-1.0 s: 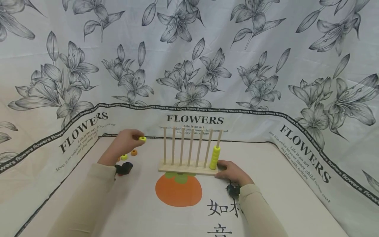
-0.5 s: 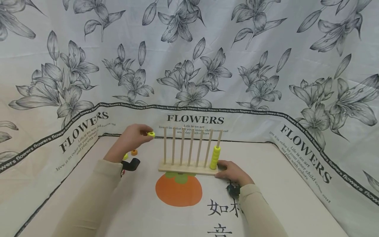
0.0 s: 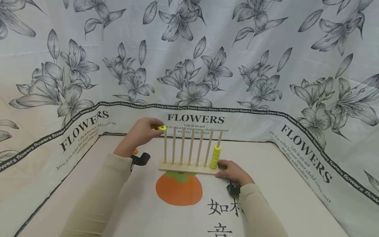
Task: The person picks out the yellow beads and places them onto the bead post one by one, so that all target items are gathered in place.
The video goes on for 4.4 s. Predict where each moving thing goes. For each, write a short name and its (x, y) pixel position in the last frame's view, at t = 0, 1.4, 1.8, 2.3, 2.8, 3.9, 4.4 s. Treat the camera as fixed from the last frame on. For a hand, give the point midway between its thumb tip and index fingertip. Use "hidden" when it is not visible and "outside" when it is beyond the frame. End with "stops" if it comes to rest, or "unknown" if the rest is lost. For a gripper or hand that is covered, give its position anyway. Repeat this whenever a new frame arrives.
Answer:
yellow bead: (162, 128) (196, 123) (205, 125) (212, 126) (221, 127) (222, 130) (219, 143)
left hand: (170, 128) (203, 124) (212, 126) (220, 127) (228, 127) (229, 129) (225, 127)

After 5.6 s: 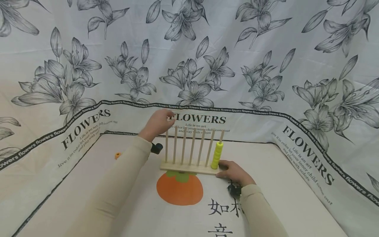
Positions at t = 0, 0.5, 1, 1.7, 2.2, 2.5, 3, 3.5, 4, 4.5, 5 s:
yellow bead: (127, 154) (127, 154) (127, 154) (127, 154) (127, 154) (127, 154) (128, 154) (127, 152) (130, 147) (135, 143) (140, 139)
left hand: (181, 117) (162, 121) (150, 129) (141, 137) (138, 145) (137, 149) (135, 154) (133, 155) (136, 149) (141, 143) (147, 140)

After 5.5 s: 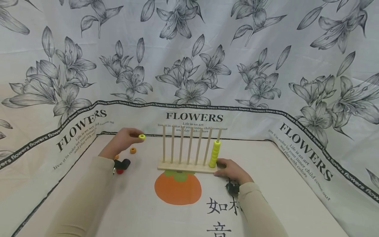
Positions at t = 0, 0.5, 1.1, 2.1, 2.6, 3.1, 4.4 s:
yellow bead: (142, 136) (147, 132) (153, 124) (178, 117) (191, 119) (203, 118) (223, 125)
left hand: (150, 137) (155, 132) (162, 125) (186, 118) (199, 119) (211, 118) (231, 125)

